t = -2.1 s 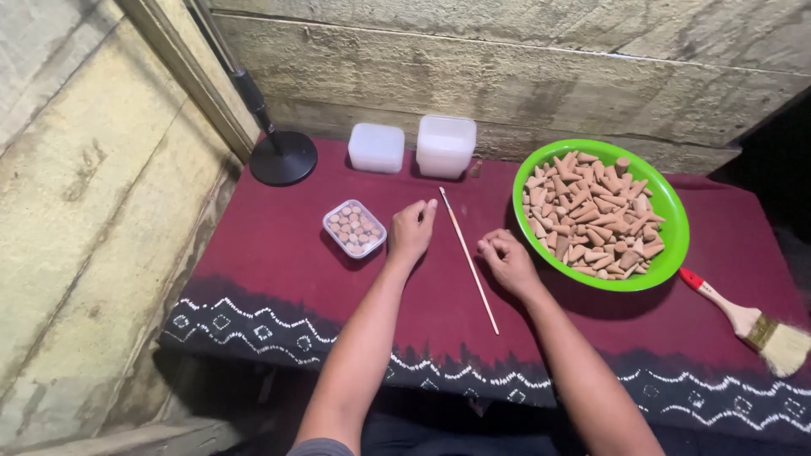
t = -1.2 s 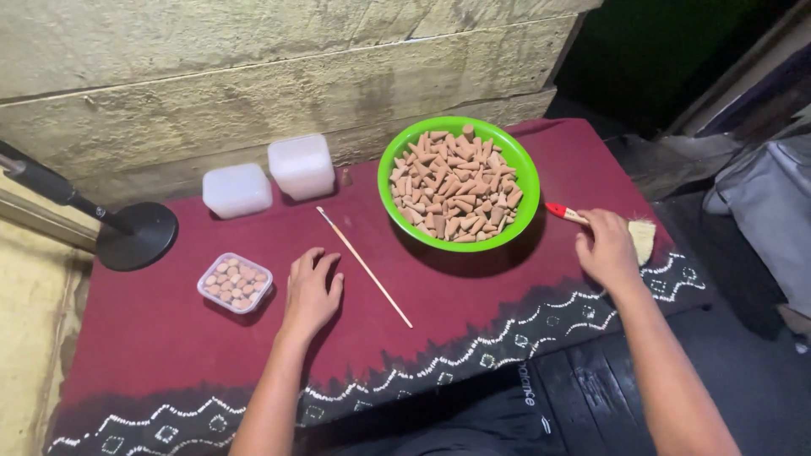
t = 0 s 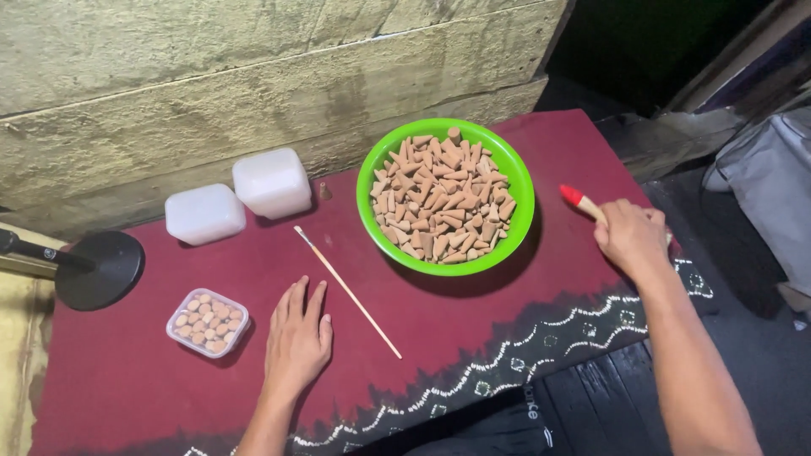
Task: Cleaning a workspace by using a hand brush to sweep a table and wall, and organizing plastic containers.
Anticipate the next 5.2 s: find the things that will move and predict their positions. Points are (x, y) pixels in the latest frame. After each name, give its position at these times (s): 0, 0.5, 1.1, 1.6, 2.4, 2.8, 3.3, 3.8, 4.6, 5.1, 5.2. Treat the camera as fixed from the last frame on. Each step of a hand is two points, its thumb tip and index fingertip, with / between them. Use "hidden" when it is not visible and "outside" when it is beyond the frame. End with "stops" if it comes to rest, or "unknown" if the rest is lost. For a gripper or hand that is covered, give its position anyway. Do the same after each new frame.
wide brush with red-tipped handle: (608, 220) (557, 191) (557, 191) (551, 185) (589, 230) (566, 243) (571, 242) (569, 245) stops
thin wooden paintbrush: (347, 291) (347, 291) (347, 291) (347, 291) (347, 291) (347, 291) (347, 291) (347, 291) (351, 297) (426, 180) (448, 184)
small clear container filled with cones: (208, 323) (208, 323) (208, 323) (208, 323) (208, 323) (216, 325) (189, 278) (186, 200) (179, 206) stops
left hand: (324, 318)/(321, 283) (323, 319)/(320, 284) (323, 318)/(320, 284) (323, 318)/(319, 285) (262, 329)/(275, 308) (247, 351)/(211, 303) (227, 294)/(173, 258) (229, 207)/(169, 196) (312, 284)/(320, 281) (360, 188)/(354, 183) (394, 186)/(389, 183)
right hand: (602, 223)/(606, 219) (564, 139)/(559, 137) (597, 144)/(606, 164) (535, 186)/(545, 161) (598, 212)/(586, 219) (579, 231)/(571, 232) (584, 233)/(575, 234) stops

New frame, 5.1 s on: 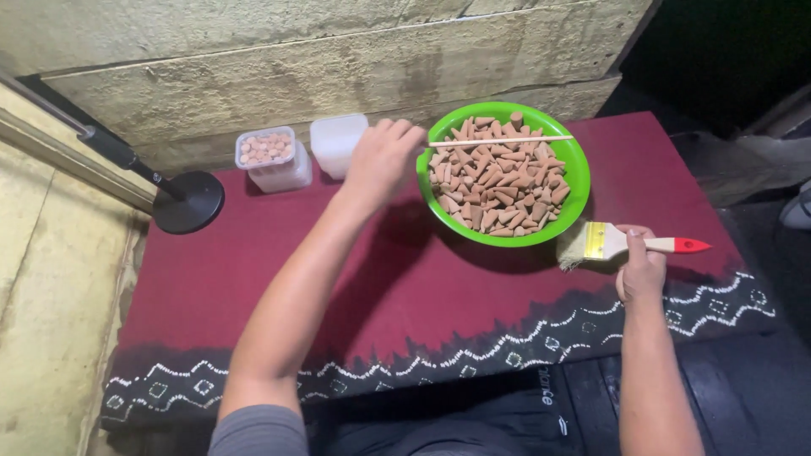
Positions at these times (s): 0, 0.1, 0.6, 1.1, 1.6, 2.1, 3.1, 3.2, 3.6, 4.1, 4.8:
wide brush with red-tipped handle: (613, 242) (615, 244) (616, 242) (508, 266) (424, 274) (425, 277) (445, 194) (434, 197) (238, 225) (432, 223) (140, 278)
thin wooden paintbrush: (488, 142) (507, 154) (503, 159) (584, 156) stops
green bowl of incense cones: (503, 174) (503, 174) (503, 174) (503, 174) (503, 174) (520, 177) (588, 170) stops
left hand: (424, 149)/(419, 143) (453, 156)/(449, 151) (442, 164)/(447, 153) (330, 254)/(344, 243) (390, 267)/(394, 260) (386, 269)/(392, 271) (435, 186)/(425, 192) (422, 185)/(412, 191) (216, 217)/(208, 232) (415, 205)/(410, 214) (114, 249)/(110, 263)
right hand: (631, 232)/(623, 232) (635, 230)/(624, 230) (635, 231)/(624, 230) (496, 262)/(500, 258) (577, 195)/(590, 181) (583, 203)/(582, 190) (486, 257)/(479, 239) (474, 253)/(471, 227) stops

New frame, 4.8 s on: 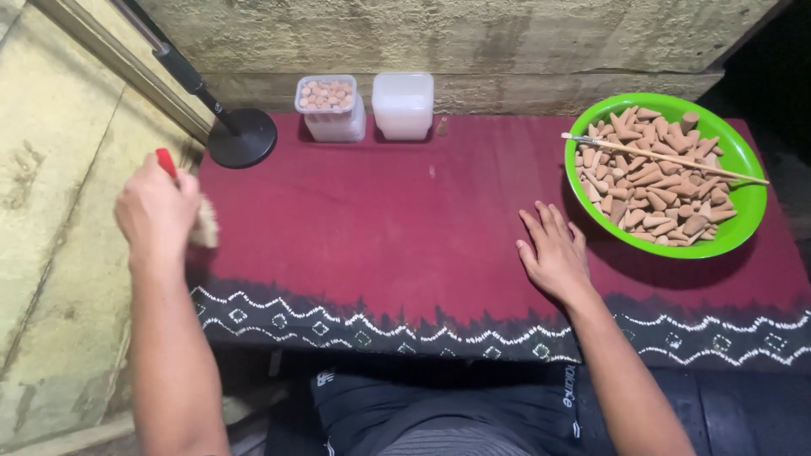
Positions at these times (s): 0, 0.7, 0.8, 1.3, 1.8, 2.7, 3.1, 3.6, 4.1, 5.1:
wide brush with red-tipped handle: (193, 205) (421, 226) (353, 222) (162, 247) (460, 240) (321, 249) (442, 280) (98, 286) (369, 276) (489, 237)
left hand: (175, 172)/(170, 185) (407, 204)/(405, 217) (339, 199)/(336, 218) (140, 224)/(136, 242) (446, 223)/(443, 231) (289, 240)/(293, 235) (431, 265)/(427, 284) (48, 273)/(64, 291) (350, 259)/(348, 280) (484, 246)/(480, 225)
right hand: (521, 242)/(523, 213) (549, 235)/(544, 218) (548, 235)/(545, 217) (548, 237)/(544, 219) (548, 238)/(544, 220) (547, 239)/(543, 219) (549, 239)/(544, 218) (546, 240)/(540, 221) (547, 240)/(542, 220) (480, 253)/(474, 231)

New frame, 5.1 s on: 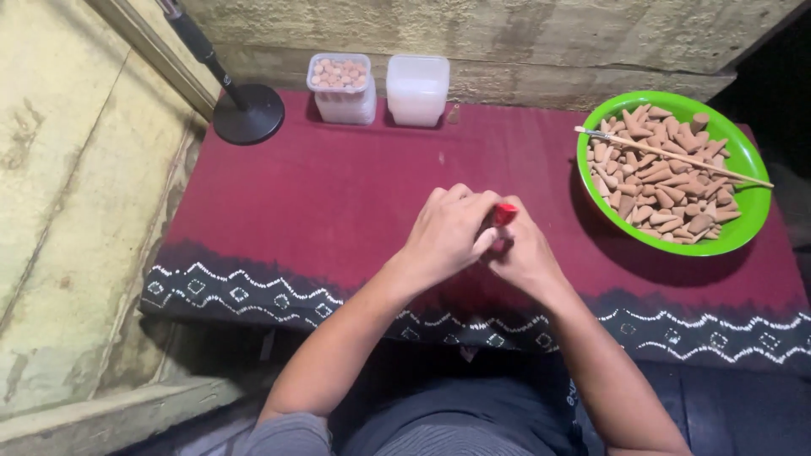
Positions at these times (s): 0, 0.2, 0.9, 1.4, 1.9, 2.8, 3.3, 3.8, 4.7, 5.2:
wide brush with red-tipped handle: (499, 225) (491, 196) (702, 296) (527, 252) (674, 305) (431, 308) (418, 246) (392, 189) (286, 180) (278, 215)
left hand: (495, 234)/(492, 212) (449, 171)/(454, 158) (410, 188)/(405, 158) (409, 189)/(404, 161) (406, 189)/(403, 161) (350, 199)/(347, 165) (217, 217)/(197, 197) (181, 229)/(169, 227) (166, 238)/(173, 240) (166, 241)/(171, 241)
right hand: (488, 242)/(483, 220) (482, 191)/(486, 185) (714, 294)/(721, 294) (532, 254)/(530, 247) (681, 303)/(682, 306) (420, 336)/(428, 332) (417, 276)/(415, 262) (398, 214)/(398, 205) (306, 206)/(306, 195) (290, 241)/(289, 233)

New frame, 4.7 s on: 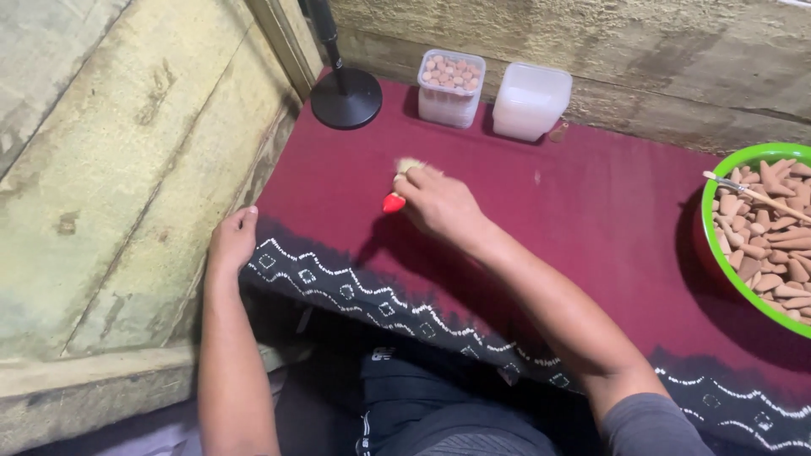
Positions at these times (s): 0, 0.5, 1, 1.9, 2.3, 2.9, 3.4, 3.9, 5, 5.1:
wide brush with red-tipped handle: (404, 180) (388, 215) (481, 203) (639, 228) (636, 237) (644, 237) (634, 239) (637, 219) stops
stack of empty translucent containers: (531, 101) (531, 101) (531, 101) (531, 101) (531, 101) (529, 95) (484, 157) (414, 208) stops
left hand: (254, 209)/(257, 211) (252, 211)/(254, 211) (250, 210)/(253, 211) (480, 265)/(483, 240) (503, 129)/(533, 98) (524, 105)/(527, 105) (474, 177)/(484, 173) (417, 247)/(436, 215) (450, 109)/(429, 28) (450, 112)/(428, 31)
right hand: (400, 204)/(404, 193) (382, 238)/(382, 229) (469, 191)/(485, 206) (626, 188)/(612, 201) (618, 203)/(599, 215) (625, 206)/(607, 210) (606, 221)/(624, 198) (554, 141)/(564, 115) (656, 224)/(673, 208) (649, 221)/(661, 207)

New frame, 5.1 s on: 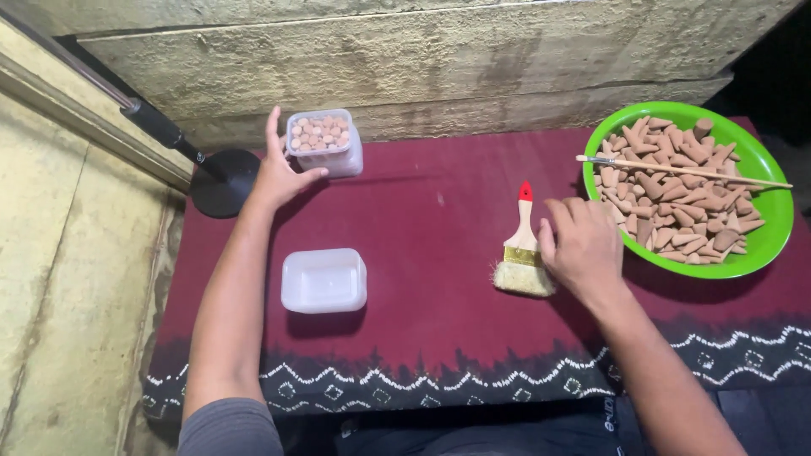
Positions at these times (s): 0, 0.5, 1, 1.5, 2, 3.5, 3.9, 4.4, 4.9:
wide brush with red-tipped handle: (523, 243) (523, 243) (523, 243) (523, 243) (523, 243) (523, 243) (513, 252) (379, 143) (218, 217)
small clear container filled with cones: (318, 134) (323, 138) (336, 152) (354, 160) (351, 159) (418, 265) stops
stack of translucent plastic lids: (335, 163) (335, 166) (347, 180) (361, 189) (359, 188) (419, 294) stops
left hand: (328, 174)/(275, 107) (333, 187)/(291, 127) (341, 203)/(315, 151) (332, 198)/(330, 150) (318, 173)/(330, 156) (295, 187)/(302, 169) (244, 238)/(247, 223) (223, 249)/(204, 226) (210, 249)/(195, 225)
right hand: (542, 220)/(548, 204) (523, 237)/(522, 216) (511, 239)/(523, 204) (401, 197)/(403, 148) (370, 209)/(376, 134) (478, 297)/(455, 235) (492, 232)/(511, 199) (405, 140)/(407, 124) (245, 196)/(238, 197)

